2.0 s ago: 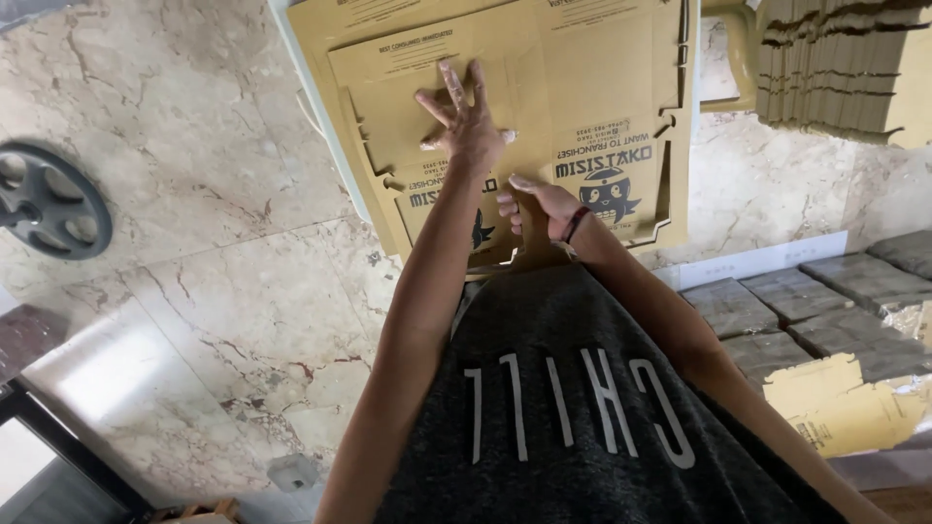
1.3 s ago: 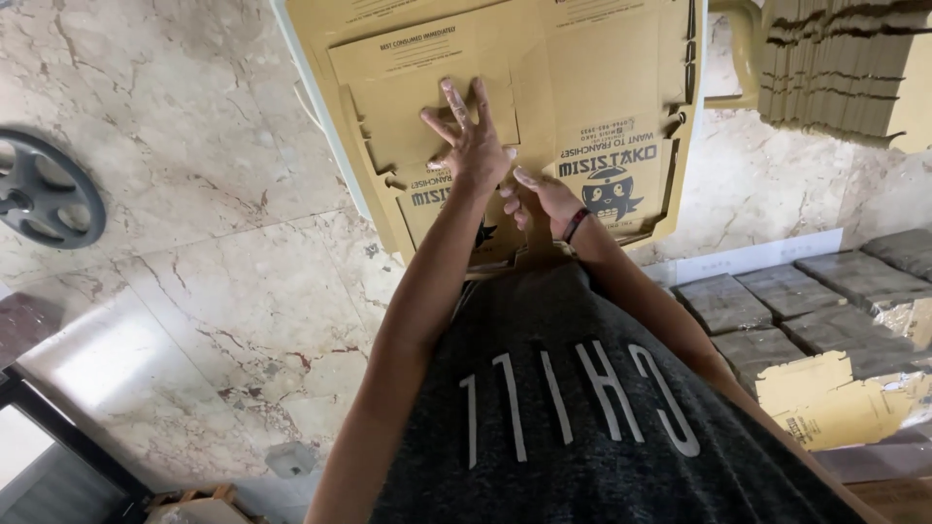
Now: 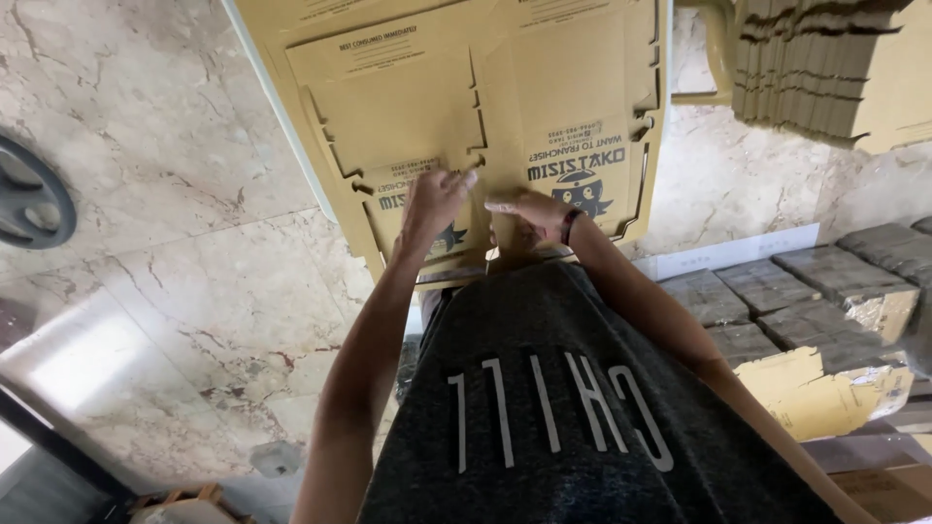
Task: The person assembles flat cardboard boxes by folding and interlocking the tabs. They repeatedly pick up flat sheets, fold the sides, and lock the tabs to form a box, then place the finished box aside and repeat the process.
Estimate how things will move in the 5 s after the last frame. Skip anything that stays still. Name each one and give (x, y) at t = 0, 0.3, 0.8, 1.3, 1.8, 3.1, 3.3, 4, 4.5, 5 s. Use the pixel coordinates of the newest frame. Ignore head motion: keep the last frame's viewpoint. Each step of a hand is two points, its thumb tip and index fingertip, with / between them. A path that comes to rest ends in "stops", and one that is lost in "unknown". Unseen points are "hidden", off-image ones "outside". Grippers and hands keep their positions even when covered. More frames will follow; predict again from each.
die-cut printed cardboard sheet: (481, 138) (481, 135) (482, 140) (479, 137) (479, 126) (478, 134) (476, 123) (469, 127) (432, 182) (443, 213)
printed cardboard box blank: (568, 124) (566, 120) (568, 123) (558, 115) (559, 103) (561, 118) (561, 112) (560, 113) (487, 115) (405, 145)
left hand: (471, 168)/(461, 183) (503, 154)/(482, 159) (516, 151)/(518, 171) (504, 144)/(516, 160) (474, 153)/(492, 162) (515, 141)/(495, 157) (513, 182)/(487, 183) (395, 54)/(374, 0) (320, 175)/(298, 135) (381, 280)/(373, 261)
right hand: (481, 204)/(495, 223) (532, 225)/(544, 243) (508, 162)/(539, 184) (508, 133)/(532, 169) (493, 136)/(528, 168) (494, 152)/(500, 154) (582, 152)/(589, 148) (476, 234)/(479, 230) (497, 288)/(486, 248) (514, 221)/(538, 182)

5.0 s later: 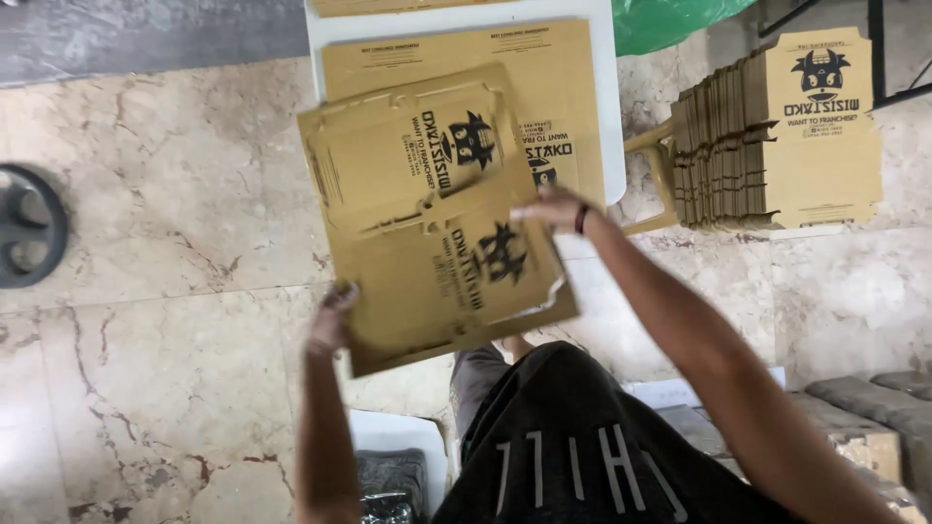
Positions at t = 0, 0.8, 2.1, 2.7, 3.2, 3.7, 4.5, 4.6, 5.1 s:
die-cut printed cardboard sheet: (434, 221) (467, 202) (456, 169) (455, 165) (465, 155) (457, 156) (464, 154) (467, 149) (469, 147)
printed cardboard box blank: (415, 153) (528, 206) (521, 165) (517, 157) (523, 156) (518, 161) (524, 158) (526, 151) (531, 150)
left hand: (362, 284)/(357, 274) (356, 294)/(327, 293) (355, 271)/(330, 260) (582, 229)/(547, 164) (556, 230)/(554, 167) (558, 238)/(553, 171) (556, 253)/(564, 183) (557, 256)/(567, 185) (528, 230)/(558, 202)
right hand: (496, 218)/(519, 205) (583, 277)/(588, 275) (586, 243)/(588, 245) (580, 244)/(581, 249) (581, 246)/(581, 245) (572, 250)/(574, 250) (571, 238)/(565, 268) (577, 238)/(566, 264) (601, 224)/(585, 251)

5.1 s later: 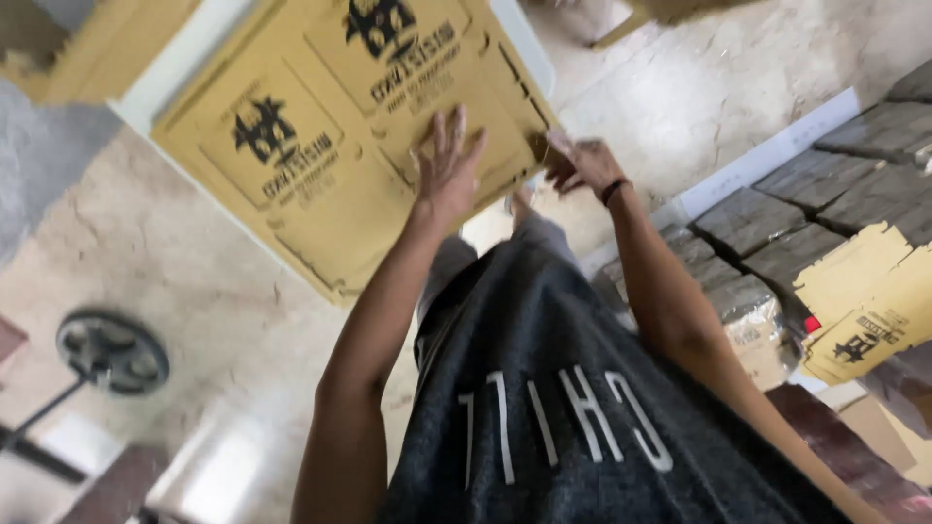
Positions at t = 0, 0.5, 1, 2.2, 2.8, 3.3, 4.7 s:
die-cut printed cardboard sheet: (357, 134) (372, 140) (373, 134) (363, 145) (390, 118) (374, 122) (356, 129)
printed cardboard box blank: (422, 87) (437, 92) (439, 96) (432, 111) (435, 74) (439, 73) (433, 79)
left hand: (472, 177)/(487, 127) (446, 174)/(503, 161) (445, 180)/(499, 160) (433, 179)/(491, 151) (441, 176)/(478, 147) (522, 79)/(500, 88) (478, 85)/(489, 97)
right hand: (545, 131)/(544, 163) (477, 184)/(481, 210) (466, 203)/(467, 219) (442, 202)/(449, 237) (536, 131)/(538, 142) (514, 131)/(523, 110) (502, 124)/(514, 137)

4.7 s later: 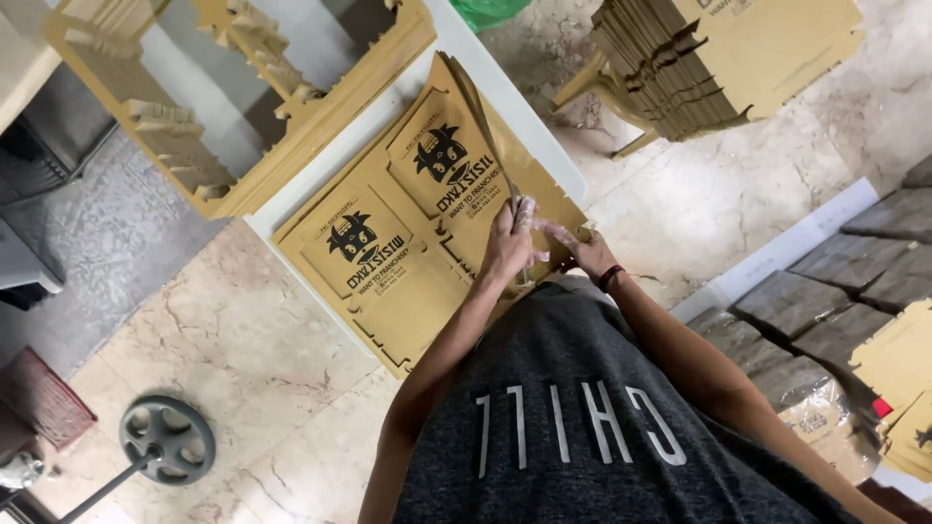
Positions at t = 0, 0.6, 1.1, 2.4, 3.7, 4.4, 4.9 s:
die-cut printed cardboard sheet: (425, 236) (402, 246) (404, 237) (422, 228) stops
printed cardboard box blank: (488, 196) (526, 197) (796, 150) (733, 6) (665, 93) stops
left hand: (530, 203)/(538, 210) (494, 215)/(504, 221) (570, 190)/(565, 195) (591, 269)/(564, 279) (496, 409)/(489, 408) (476, 372)/(467, 359) (472, 364)/(466, 361)
right hand: (545, 229)/(556, 238) (581, 209)/(598, 220) (887, 138)/(897, 153) (826, 17)/(834, 39) (370, 210)/(353, 205) outside outside

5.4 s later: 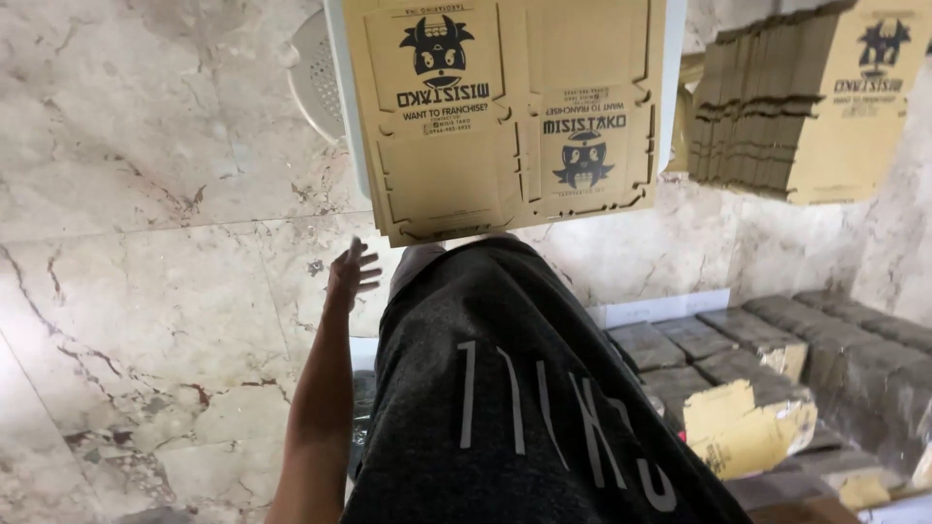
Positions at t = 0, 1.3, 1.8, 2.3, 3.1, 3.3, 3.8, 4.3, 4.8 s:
die-cut printed cardboard sheet: (517, 105) (505, 136) (508, 132) (509, 134) (510, 128) (510, 124) (515, 124) (509, 124) (522, 114)
left hand: (357, 237)/(366, 248) (485, 220)/(504, 159) (477, 219)/(506, 159) (484, 215)/(507, 160) (397, 166)/(387, 116) (403, 155)/(384, 107) (443, 183)/(435, 144) (464, 200)/(484, 172) (465, 185)/(466, 183)
right hand: outside/(839, 126) (511, 223)/(497, 235) (506, 220)/(498, 228) (509, 226)/(501, 242) (648, 218)/(672, 220) (624, 198)/(648, 191) (519, 227)/(506, 206) (528, 240)/(510, 219) (551, 220)/(524, 202)

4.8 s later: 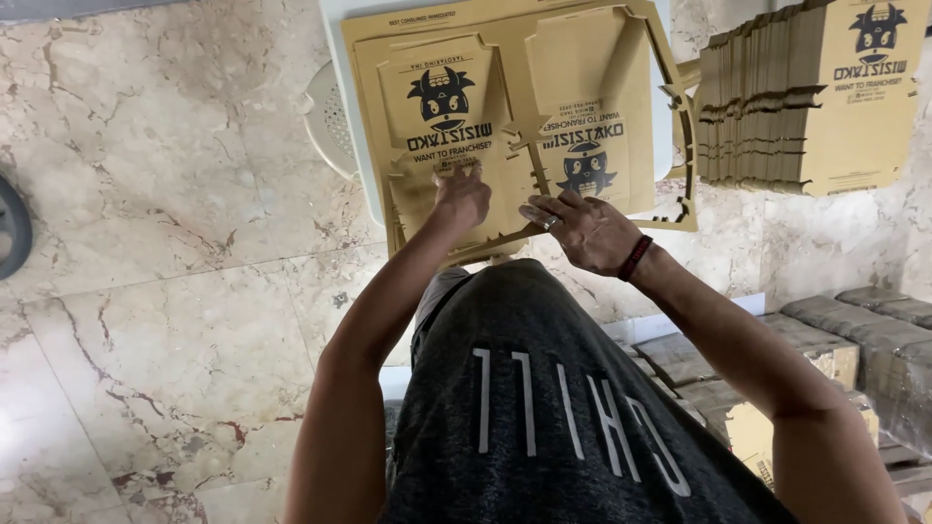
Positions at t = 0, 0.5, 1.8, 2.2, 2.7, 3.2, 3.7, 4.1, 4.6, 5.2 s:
left hand: (474, 203)/(475, 201) (391, 185)/(395, 136) (387, 193)/(390, 147) (387, 196)/(369, 143) (411, 249)/(396, 245) (417, 220)/(387, 216) (413, 183)/(384, 166) (395, 196)/(394, 193) (399, 192)/(383, 183) (391, 185)/(396, 141)
right hand: (556, 226)/(528, 211) (548, 243)/(527, 234) (649, 129)/(637, 91) (629, 116)/(636, 114) (635, 117)/(640, 112) (656, 129)/(639, 114) stops

